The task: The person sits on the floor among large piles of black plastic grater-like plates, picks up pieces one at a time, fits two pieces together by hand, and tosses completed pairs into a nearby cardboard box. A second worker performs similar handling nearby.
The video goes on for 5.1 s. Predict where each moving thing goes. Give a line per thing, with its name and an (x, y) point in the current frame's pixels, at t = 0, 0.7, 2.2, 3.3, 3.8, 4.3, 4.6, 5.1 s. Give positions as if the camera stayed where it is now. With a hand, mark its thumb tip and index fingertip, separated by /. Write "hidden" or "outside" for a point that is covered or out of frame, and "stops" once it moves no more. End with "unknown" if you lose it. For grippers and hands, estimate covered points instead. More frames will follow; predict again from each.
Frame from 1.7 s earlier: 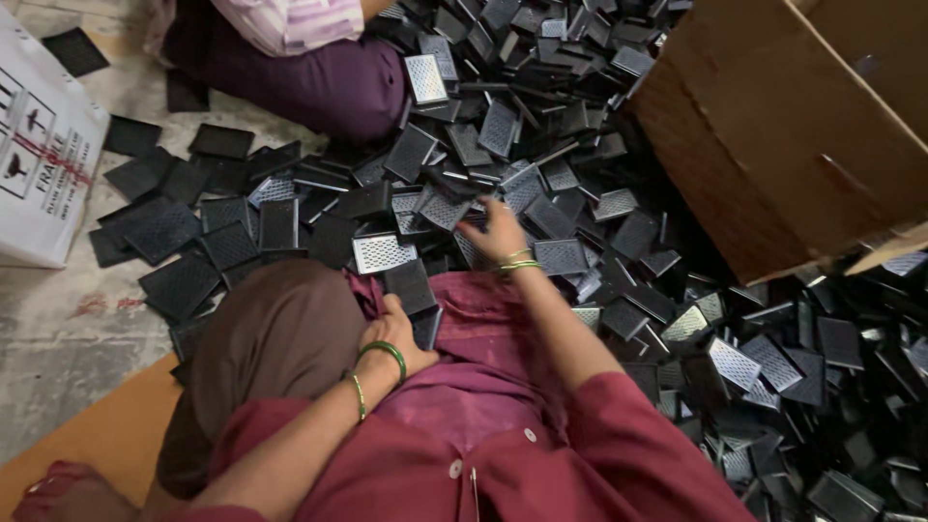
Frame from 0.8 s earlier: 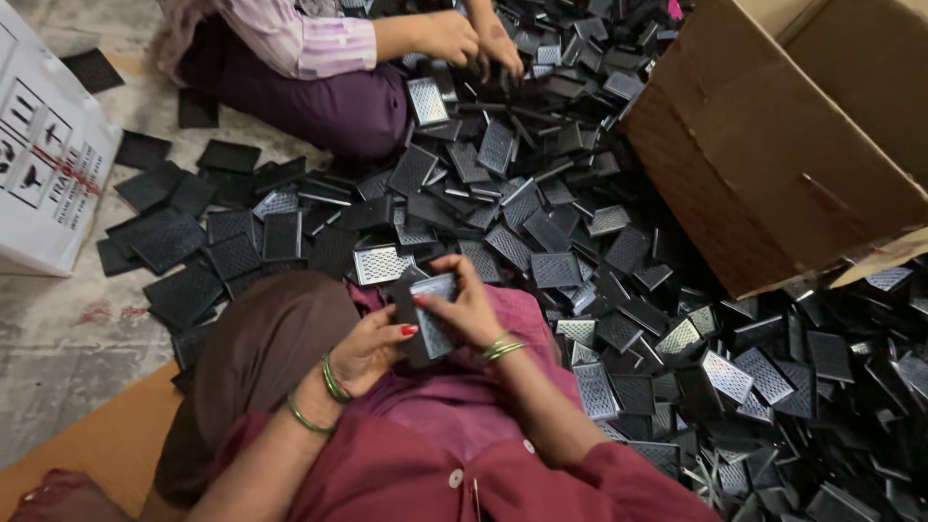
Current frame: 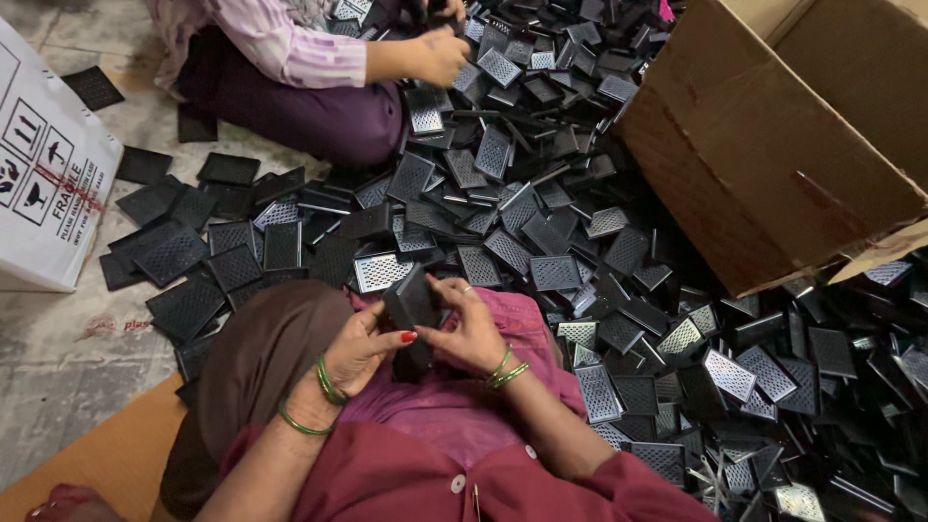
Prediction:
black perforated plate: (405, 304) (406, 306) (398, 314) (391, 307) (400, 324) (765, 54) hidden hidden
black perforated plate: (419, 299) (417, 303) (409, 311) (394, 307) (403, 324) (768, 57) hidden hidden
black perforated plate: hidden hidden hidden hidden hidden hidden (368, 210) (340, 220)
left hand: (407, 340)/(415, 303) (412, 347)/(417, 296) (402, 351)/(414, 303) (368, 281)/(363, 297) (382, 291)/(372, 304) (377, 259)/(357, 247) (370, 230)/(363, 182) (368, 240)/(331, 202)
right hand: (419, 331)/(427, 277) (429, 340)/(423, 296) (419, 338)/(417, 304) (408, 328)/(403, 328) (415, 314)/(414, 316) (757, 91)/(747, 100) (604, 151)/(612, 150) (418, 207)/(420, 200)

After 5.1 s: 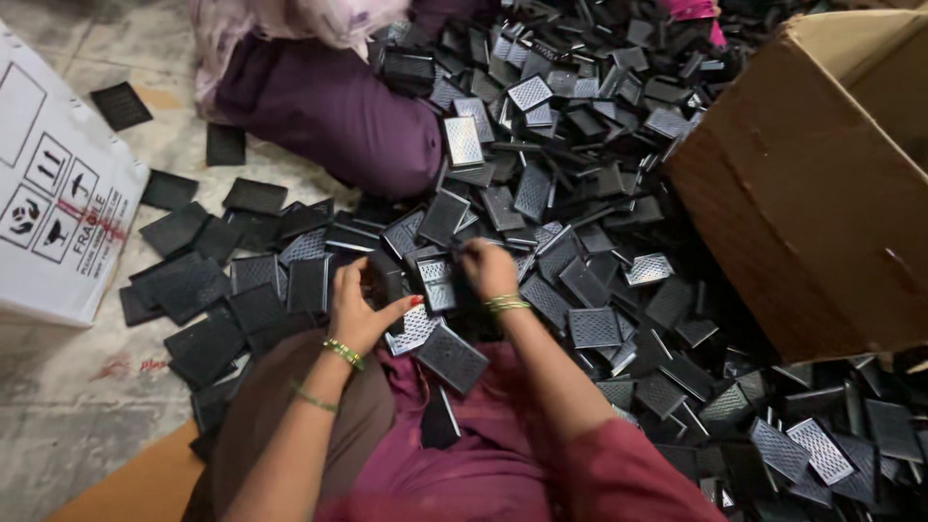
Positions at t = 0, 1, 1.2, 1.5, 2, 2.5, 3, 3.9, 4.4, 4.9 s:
black perforated plate: (384, 280) (421, 396) (418, 401) (427, 392) (417, 390) (579, 298) hidden hidden hidden hidden
black perforated plate: (467, 249) (447, 399) (440, 401) (447, 392) (420, 390) (582, 302) hidden hidden hidden hidden
black perforated plate: (451, 358) (451, 358) (451, 358) (451, 358) (451, 358) (461, 376) (463, 369) (442, 398) (438, 390) (435, 393)
left hand: (413, 302)/(376, 260) (448, 436)/(426, 366) (450, 442)/(425, 368) (444, 424)/(441, 382) (390, 383)/(390, 379) (442, 380)/(426, 366) (448, 377)/(466, 340) (437, 399)/(453, 375) (437, 412)/(441, 367) (433, 410)/(434, 361)
right hand: (462, 258)/(464, 250) (449, 452)/(449, 373) (448, 458)/(447, 379) (443, 450)/(456, 380) (445, 423)/(439, 395) (602, 346)/(595, 339) (838, 196)/(863, 188) (465, 374)/(474, 338) (452, 419)/(456, 353) (447, 428)/(451, 362)

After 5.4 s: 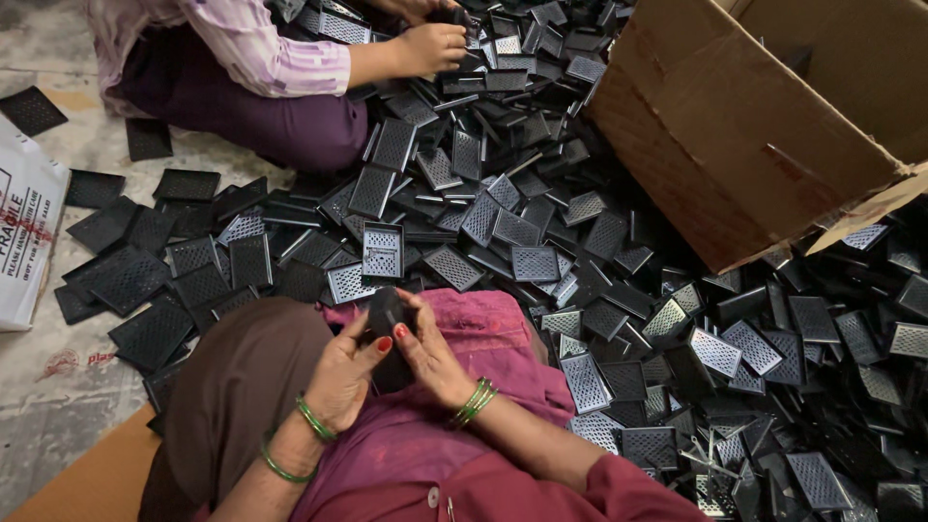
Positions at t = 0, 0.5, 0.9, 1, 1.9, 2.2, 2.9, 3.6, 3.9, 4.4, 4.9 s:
black perforated plate: (383, 318) (384, 336) (395, 328) (397, 325) (757, 28) hidden hidden hidden hidden hidden hidden
black perforated plate: (394, 316) (388, 337) (396, 328) (397, 326) (760, 30) hidden hidden hidden hidden hidden hidden
black perforated plate: (381, 251) (381, 251) (381, 251) (381, 251) (381, 251) (381, 251) (398, 259) (441, 397) (453, 402) (410, 332) (402, 342)
black perforated plate: hidden hidden hidden hidden hidden hidden (468, 261) (493, 317) (516, 315) (423, 342) (417, 343)
left hand: (386, 344)/(387, 308) (377, 325)/(389, 315) (365, 325)/(382, 322) (373, 327)/(382, 324) (377, 326)/(378, 332) (396, 288)/(361, 259) (406, 289)/(399, 284) (440, 355)/(430, 362) (465, 429)/(457, 389) (405, 329)/(404, 305) (393, 323)/(399, 304)
right hand: (397, 329)/(398, 292) (406, 320)/(400, 297) (411, 312)/(409, 309) (412, 311)/(416, 311) (742, 64)/(683, 70) (499, 205)/(501, 204) (479, 267)/(483, 267) (486, 331)/(510, 299) (506, 330)/(525, 304) (427, 336)/(425, 308) (419, 345)/(414, 314)

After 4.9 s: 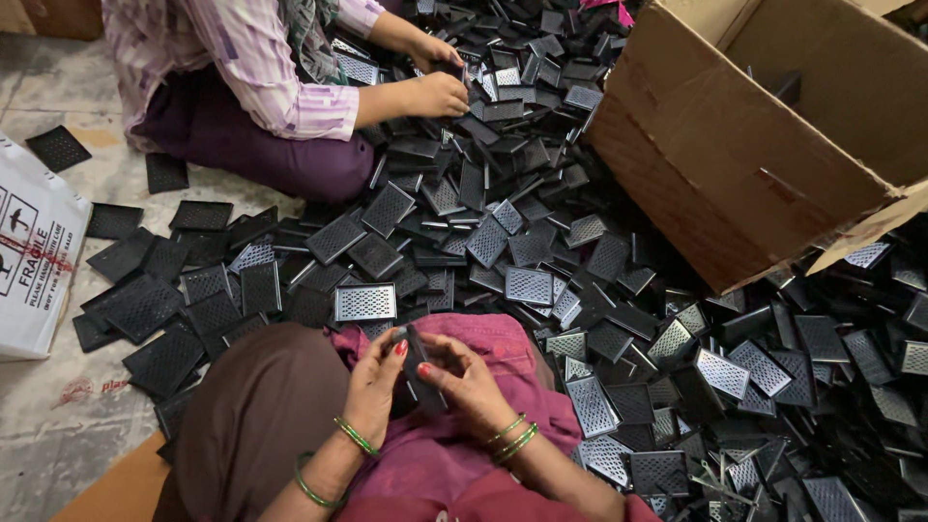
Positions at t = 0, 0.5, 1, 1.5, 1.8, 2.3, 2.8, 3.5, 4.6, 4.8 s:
black perforated plate: (407, 368) (414, 380) (426, 365) (421, 372) (415, 388) (404, 373) (406, 371) (406, 368) (874, 110) hidden
black perforated plate: (422, 368) (421, 380) (432, 365) (424, 372) (418, 389) (406, 374) (408, 373) (407, 371) (876, 112) hidden
left hand: (399, 349)/(405, 330) (409, 358)/(415, 336) (414, 361)/(428, 354) (403, 359)/(400, 355) (404, 357)/(389, 373) (385, 344)/(376, 356) (388, 342)/(377, 357) (388, 341)/(377, 358) (386, 358)/(357, 313) (387, 358)/(357, 313)
right hand: (424, 371)/(419, 339) (422, 387)/(426, 331) (425, 363)/(446, 321) (441, 350)/(436, 347) (429, 364)/(434, 354) (407, 400)/(395, 376) (411, 398)/(401, 378) (411, 395)/(403, 381) (866, 142)/(878, 149) (850, 154)/(846, 166)

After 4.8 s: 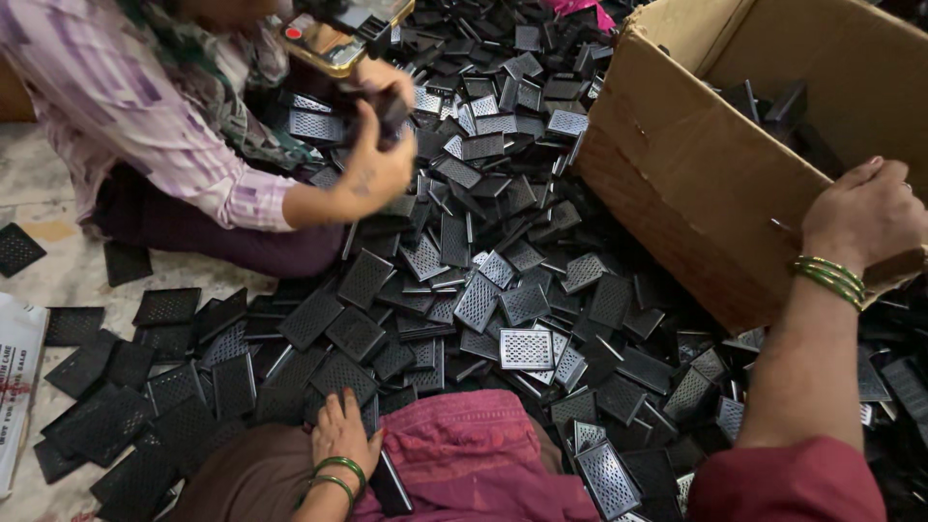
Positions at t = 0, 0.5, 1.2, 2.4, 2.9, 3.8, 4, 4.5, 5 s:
black perforated plate: (345, 381) (345, 381) (345, 381) (345, 381) (345, 381) (348, 380) (339, 382) outside outside
left hand: (381, 433)/(344, 387) (380, 434)/(342, 384) (380, 435)/(342, 386) (381, 435)/(342, 388) (380, 431)/(346, 391) (373, 400)/(358, 390) (352, 389)/(338, 387) (274, 493)/(270, 483) outside/(258, 491)
right hand: (876, 177)/(871, 188) (872, 185)/(859, 199) (869, 192)/(848, 208) (870, 197)/(849, 211) (865, 200)/(854, 210) (846, 196)/(837, 207) (787, 207)/(817, 192) (459, 348)/(477, 303) (474, 350)/(485, 335)

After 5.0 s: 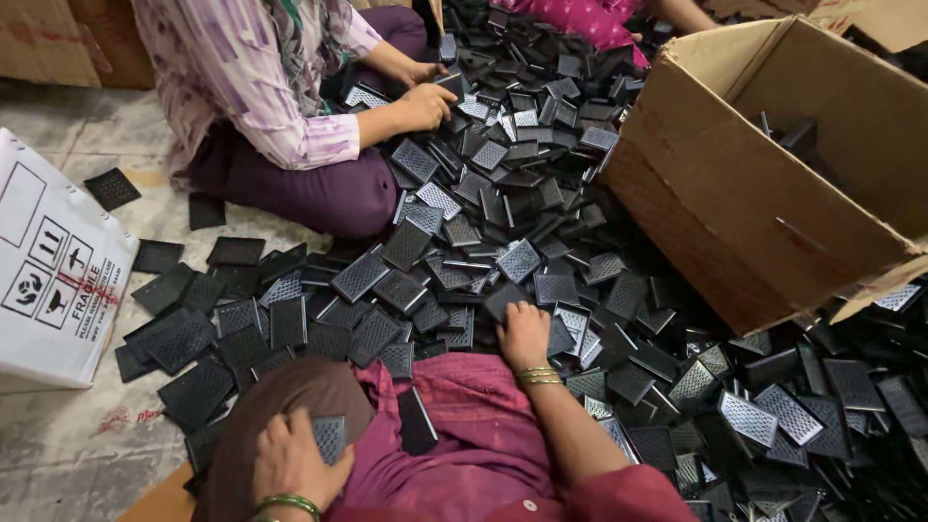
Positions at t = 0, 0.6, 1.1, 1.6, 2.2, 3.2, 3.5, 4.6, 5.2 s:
black perforated plate: (325, 439) (373, 435) (364, 429) (357, 434) (346, 433) (404, 355) (437, 351) stops
black perforated plate: (505, 302) (422, 394) (390, 422) (418, 356) (355, 458) (473, 372) (473, 384) (428, 399) (397, 396)
black perforated plate: hidden hidden hidden hidden hidden hidden hidden (397, 402) (378, 391)
left hand: (350, 448)/(301, 412) (366, 437)/(360, 391) (365, 430)/(367, 395) (351, 426)/(351, 402) (332, 422)/(340, 397) (408, 344)/(372, 323) (411, 313)/(411, 271) (409, 407)/(398, 375) (378, 394)/(388, 375)
right hand: (497, 326)/(509, 312) (432, 357)/(425, 347) (385, 435)/(381, 387) (420, 363)/(386, 343) (377, 454)/(306, 419) (472, 381)/(464, 354) (471, 390)/(463, 360) (431, 410)/(421, 378) (396, 404)/(385, 381)

